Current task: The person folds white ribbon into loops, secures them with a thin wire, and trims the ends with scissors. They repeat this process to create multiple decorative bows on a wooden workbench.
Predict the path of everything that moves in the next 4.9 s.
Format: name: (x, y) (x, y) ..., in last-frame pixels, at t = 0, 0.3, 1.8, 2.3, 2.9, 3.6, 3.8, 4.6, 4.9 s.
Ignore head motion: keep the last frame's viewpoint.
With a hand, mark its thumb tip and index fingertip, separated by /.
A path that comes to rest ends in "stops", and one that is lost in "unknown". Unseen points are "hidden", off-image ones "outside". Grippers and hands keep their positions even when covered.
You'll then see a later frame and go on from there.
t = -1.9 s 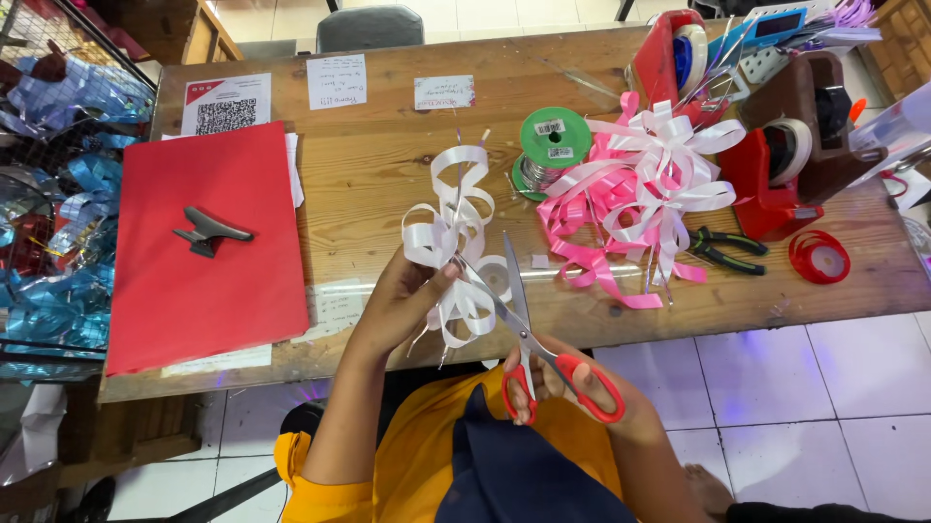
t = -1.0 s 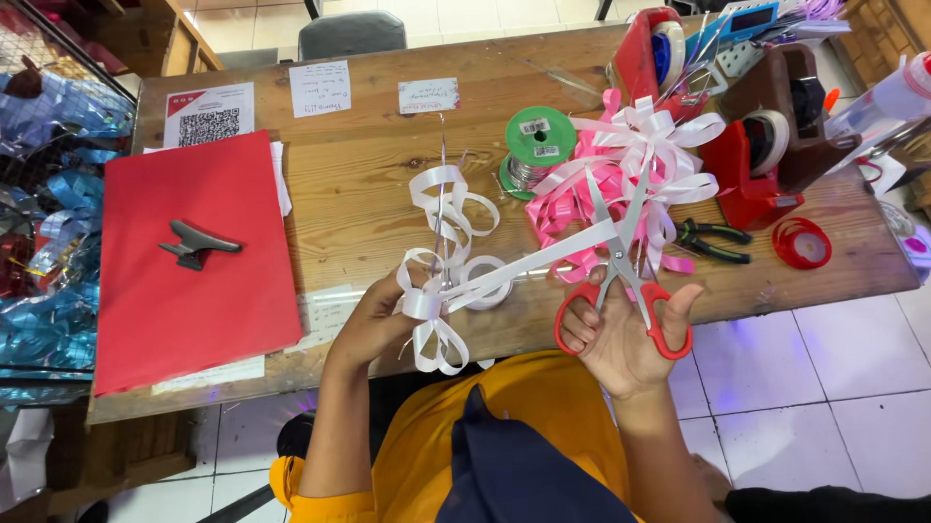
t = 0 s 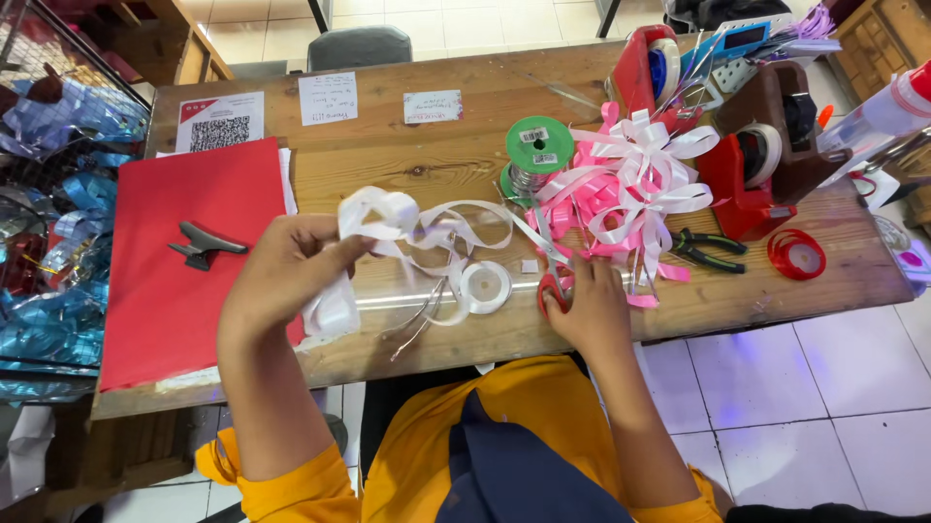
white ribbon bow: (364, 240) (362, 222) (650, 167) stops
length of white ribbon: (463, 232) (463, 232) (463, 232) (430, 235) (461, 322) (459, 294) (477, 298) (495, 325) (465, 348)
left hand: (366, 237)/(353, 277) (307, 216)/(379, 205) (439, 327)/(432, 313) (419, 264)/(419, 240) (444, 346)/(463, 319) (394, 327)/(405, 307) (469, 328)/(474, 318) (444, 302)/(452, 302) (432, 298)/(443, 286)
right hand: (549, 300)/(574, 255) (547, 288)/(567, 255) (527, 278)/(526, 269) (484, 294)/(489, 292) (527, 274)/(514, 275) (544, 270)/(468, 307) (503, 313)/(447, 351) (537, 343)/(504, 312) (493, 376)/(454, 368)

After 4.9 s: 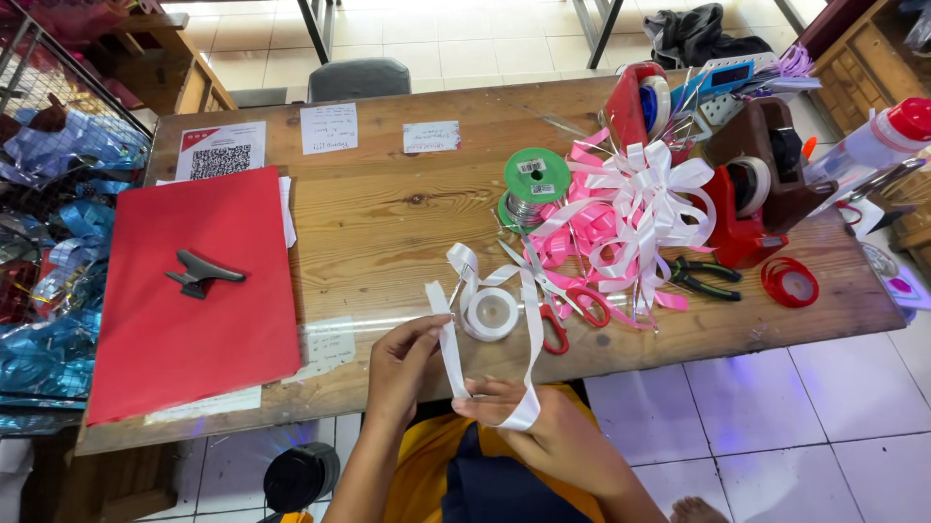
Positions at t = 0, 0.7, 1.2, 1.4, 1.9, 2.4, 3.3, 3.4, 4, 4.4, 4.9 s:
length of white ribbon: (473, 389) (518, 361) (515, 373) (525, 361) (516, 372) (515, 376) (480, 374) (490, 368) (503, 358) stops
left hand: (435, 332)/(446, 319) (509, 387)/(507, 353) (515, 409)/(509, 372) (512, 391)/(515, 380) (510, 392)/(491, 375) (505, 389)/(485, 378) (468, 397)/(431, 385) (481, 382)/(446, 374) (499, 363)/(467, 361) (503, 364)/(476, 362) (505, 362)/(485, 335)
right hand: (499, 415)/(459, 407) (509, 367)/(511, 356) (532, 355)/(528, 346) (525, 344)/(525, 331) (515, 369)/(527, 336) (516, 374)/(527, 332) (526, 338)/(551, 320) (515, 349)/(534, 344) (513, 358)/(528, 341) (508, 362)/(513, 346) (516, 350)/(515, 346)

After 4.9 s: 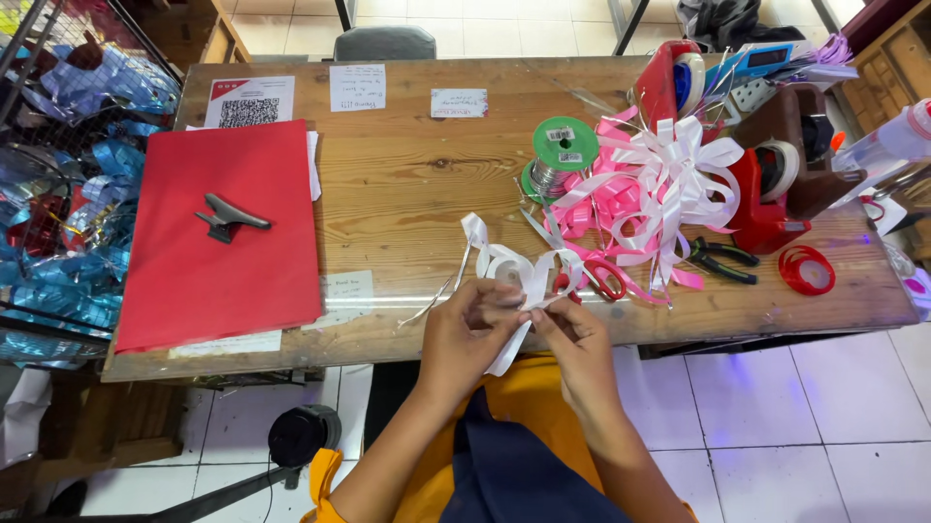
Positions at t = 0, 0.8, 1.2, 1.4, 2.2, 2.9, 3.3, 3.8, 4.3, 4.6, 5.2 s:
length of white ribbon: (529, 309) (541, 295) (543, 295) (541, 295) (535, 296) (539, 296) (521, 283) (525, 278) (523, 267) (524, 263) (527, 276)
left hand: (528, 316)/(510, 290) (529, 310)/(529, 298) (535, 307)/(531, 287) (531, 308)/(530, 297) (539, 311)/(531, 298) (534, 305)/(525, 296) (526, 293)/(512, 285) (535, 282)/(520, 277) (533, 276)/(518, 268) (532, 275)/(518, 267) (540, 285)/(528, 277)
right hand: (536, 311)/(535, 307) (545, 302)/(553, 294) (548, 297)/(553, 289) (544, 297)/(549, 290) (541, 299)/(548, 290) (554, 270)/(568, 249) (531, 298)/(535, 289) (534, 291)/(540, 282) (541, 290)/(545, 279) (539, 290)/(543, 275) (539, 292)/(548, 283)

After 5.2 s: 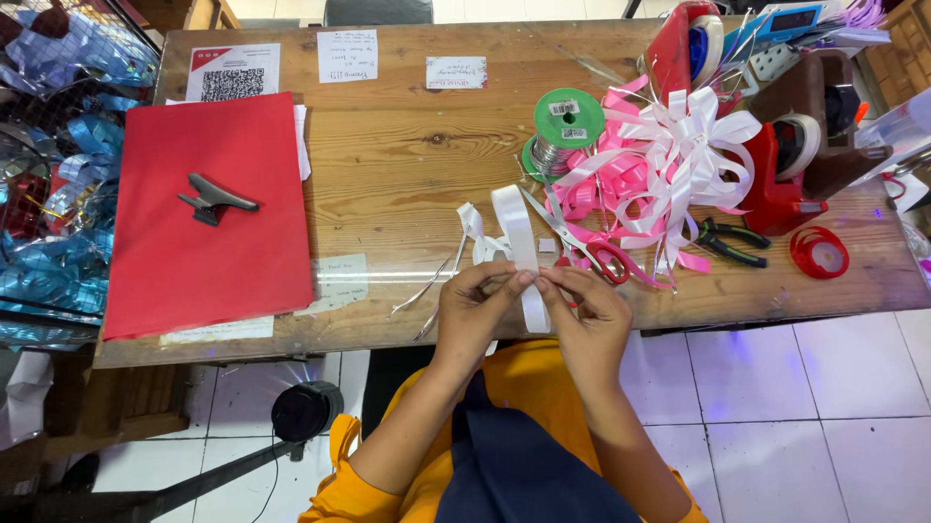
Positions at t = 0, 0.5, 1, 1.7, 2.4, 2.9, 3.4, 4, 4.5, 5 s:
length of white ribbon: (524, 264) (525, 267) (524, 264) (428, 238) (306, 226) (518, 293) (520, 312) (511, 332) (375, 367) (516, 334)
left hand: (537, 273)/(526, 264) (536, 277)/(524, 267) (536, 274)/(521, 268) (437, 238)/(432, 246) (322, 227)/(315, 222) (525, 304)/(516, 284) (519, 317)/(518, 309) (514, 354)/(507, 340) (372, 382)/(374, 364) (521, 341)/(517, 338)
right hand: (536, 281)/(546, 272) (540, 282)/(548, 270) (537, 282)/(545, 270) (502, 300)/(500, 279) (585, 256)/(574, 247) (559, 279)/(574, 277) (545, 274)/(539, 273) (554, 297)/(545, 295) (669, 246)/(646, 229) (535, 332)/(520, 324)

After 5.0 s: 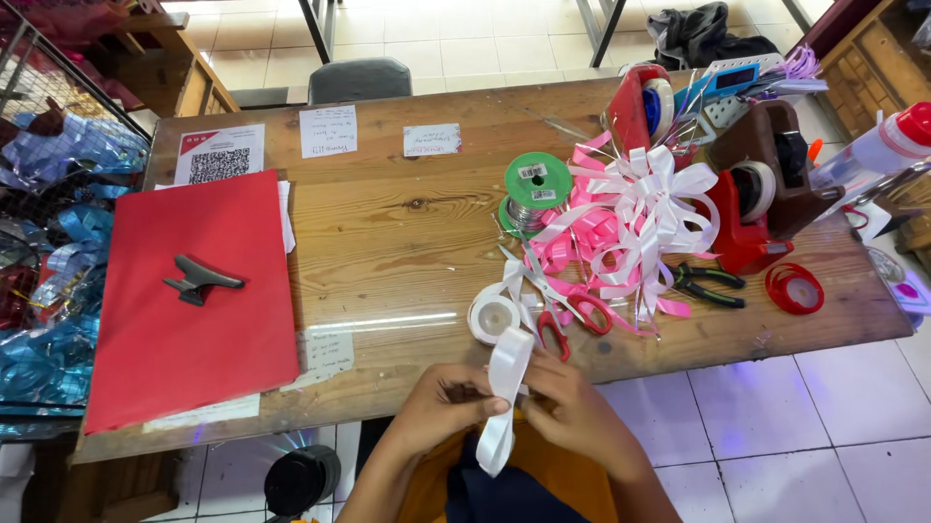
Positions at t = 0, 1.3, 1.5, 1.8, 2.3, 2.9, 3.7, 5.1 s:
length of white ribbon: (502, 400) (418, 294) (479, 414) (495, 354) (443, 296) (471, 303) (474, 307) (524, 342)
left hand: (507, 406)/(503, 403) (420, 290)/(417, 295) (498, 414)/(496, 403) (514, 360)/(503, 357) (436, 287)/(430, 293) (464, 288)/(463, 297) (466, 293)/(463, 293) (520, 346)/(520, 341)
right hand: (521, 395)/(505, 388) (592, 373)/(577, 369) (649, 306)/(642, 293) (664, 290)/(668, 257) (605, 426)/(609, 424) (594, 472)/(589, 484) (589, 506)/(574, 507) (508, 378)/(512, 316)

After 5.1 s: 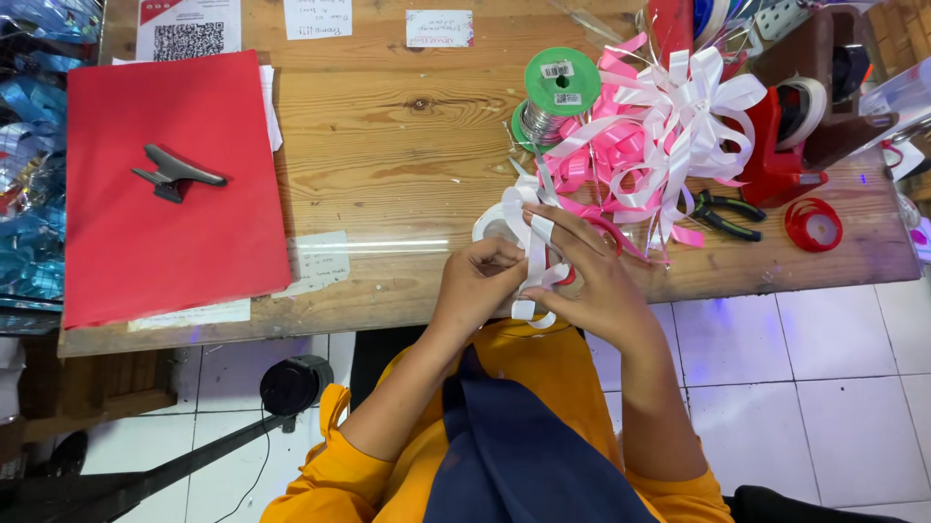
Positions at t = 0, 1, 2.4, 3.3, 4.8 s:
length of white ribbon: (534, 259) (527, 257) (582, 291) (543, 275) (525, 263)
right hand: (517, 293)/(528, 227) (515, 287)/(528, 213) (609, 253)/(621, 164) (542, 278)/(525, 188) (537, 272)/(536, 256)

